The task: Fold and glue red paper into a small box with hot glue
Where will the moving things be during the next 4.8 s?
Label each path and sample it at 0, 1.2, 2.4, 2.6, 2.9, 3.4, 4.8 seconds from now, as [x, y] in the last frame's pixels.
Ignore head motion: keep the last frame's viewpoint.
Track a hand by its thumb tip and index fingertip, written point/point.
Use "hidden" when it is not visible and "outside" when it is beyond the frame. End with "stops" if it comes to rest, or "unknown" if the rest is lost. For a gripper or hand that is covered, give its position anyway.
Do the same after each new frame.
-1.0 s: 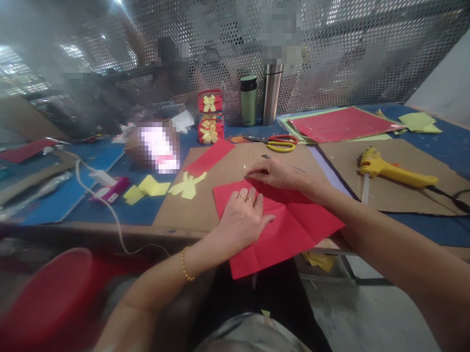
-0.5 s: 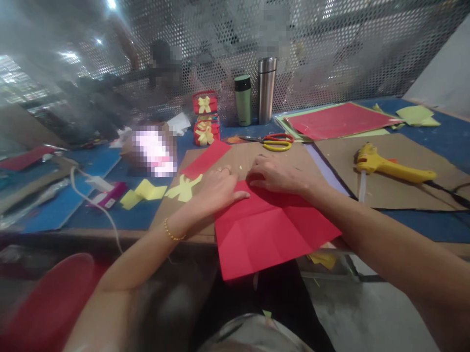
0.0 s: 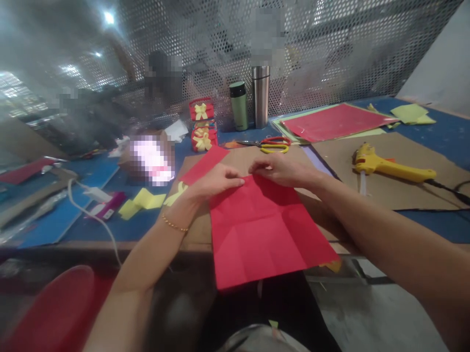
creased red paper sheet: [263, 227] [274, 236] [267, 190] [264, 180] [256, 188] [248, 216] [270, 227]
left hand: [246, 185]/[239, 190] [247, 188]/[235, 196] [233, 173]/[235, 172] [227, 170]/[230, 165] [219, 192]/[222, 179] [238, 335]/[262, 281] [237, 210]/[243, 200]
right hand: [257, 170]/[249, 175] [253, 186]/[252, 191] [330, 172]/[352, 203] [405, 295]/[456, 336] [391, 303]/[402, 319] [298, 226]/[285, 221] [269, 213]/[248, 222]

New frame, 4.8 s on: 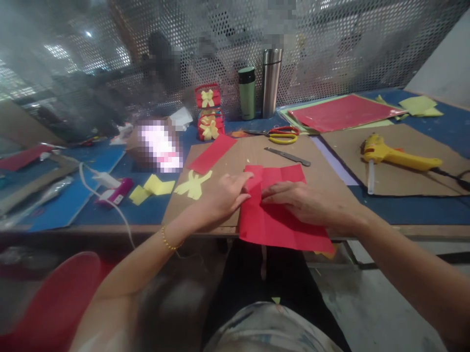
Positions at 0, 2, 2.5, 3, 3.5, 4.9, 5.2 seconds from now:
yellow hot glue gun: [391, 154] [385, 134] [307, 153] [298, 158] [290, 162] [309, 152] [307, 152]
left hand: [248, 194]/[253, 185] [242, 184]/[267, 184] [242, 182]/[248, 189] [243, 183]/[248, 189] [245, 183]/[251, 187] [251, 182]/[250, 186] [250, 180]/[256, 175]
right hand: [279, 197]/[258, 206] [379, 148]/[378, 137] [300, 163]/[306, 173] unknown

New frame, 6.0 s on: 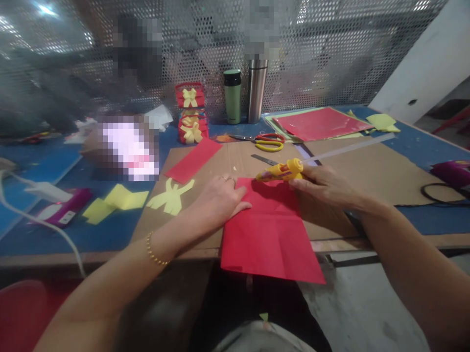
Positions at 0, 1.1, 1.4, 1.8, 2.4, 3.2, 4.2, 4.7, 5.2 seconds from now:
creased red paper sheet: [267, 225] [267, 225] [267, 225] [267, 225] [267, 220] [267, 221] [279, 216] [277, 218] [262, 222]
yellow hot glue gun: [286, 171] [288, 173] [288, 173] [289, 173] [318, 172] [364, 171] stops
left hand: [248, 205]/[238, 195] [246, 204]/[235, 195] [247, 204]/[235, 196] [247, 204]/[235, 196] [247, 209]/[239, 197] [247, 217]/[241, 204] [262, 224]/[268, 204] [268, 224]/[273, 205] [248, 207]/[247, 209]

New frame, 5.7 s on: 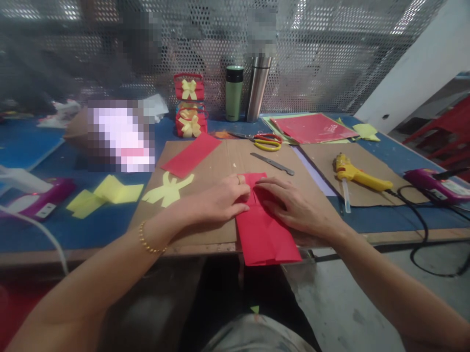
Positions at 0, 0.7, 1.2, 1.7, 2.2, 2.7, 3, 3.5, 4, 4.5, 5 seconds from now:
left hand: [249, 206]/[242, 208] [255, 206]/[256, 193] [256, 208]/[253, 195] [255, 208]/[252, 195] [263, 213]/[250, 194] [262, 214]/[250, 191] [262, 213]/[250, 192] [262, 212]/[250, 192] [262, 212]/[252, 192] [239, 182]/[247, 182] [245, 183]/[247, 183]
right hand: [267, 202]/[251, 191] [268, 203]/[249, 191] [281, 215]/[257, 206] [296, 242]/[269, 227] [311, 247]/[283, 243] [272, 195]/[252, 185] [266, 192]/[255, 184] [261, 182]/[252, 182] [262, 184]/[250, 184] stops

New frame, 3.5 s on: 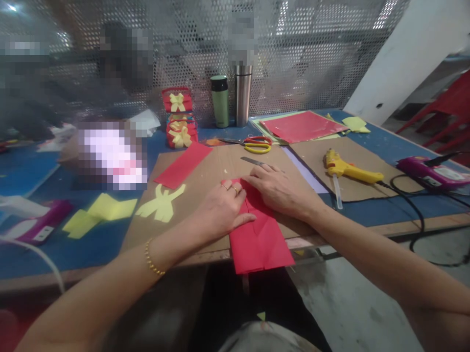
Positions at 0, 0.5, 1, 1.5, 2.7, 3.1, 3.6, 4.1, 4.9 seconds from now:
creased red paper sheet: [256, 226] [255, 225] [253, 221] [254, 222] [255, 223] [255, 223] [250, 221] [244, 218] [248, 220]
left hand: [255, 217]/[243, 197] [255, 217]/[244, 197] [230, 189]/[239, 187] [236, 190]/[239, 188] [230, 194]/[236, 201] [239, 204]/[255, 216] [231, 198]/[239, 207] [238, 195]/[239, 211] [238, 191]/[241, 192]

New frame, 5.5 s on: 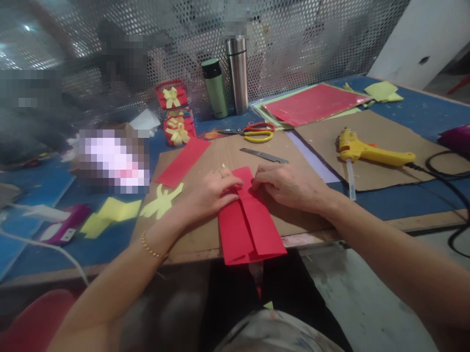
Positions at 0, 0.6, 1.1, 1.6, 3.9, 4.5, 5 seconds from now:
creased red paper sheet: [247, 215] [245, 215] [249, 214] [257, 211] [259, 194] [251, 203] [252, 207]
left hand: [238, 193]/[244, 189] [237, 186]/[240, 190] [240, 188]/[240, 188] [242, 190]/[240, 187] [244, 185]/[250, 181] [223, 190]/[232, 195] [227, 194]/[246, 201]
right hand: [266, 183]/[255, 194] [267, 183]/[263, 196] stops

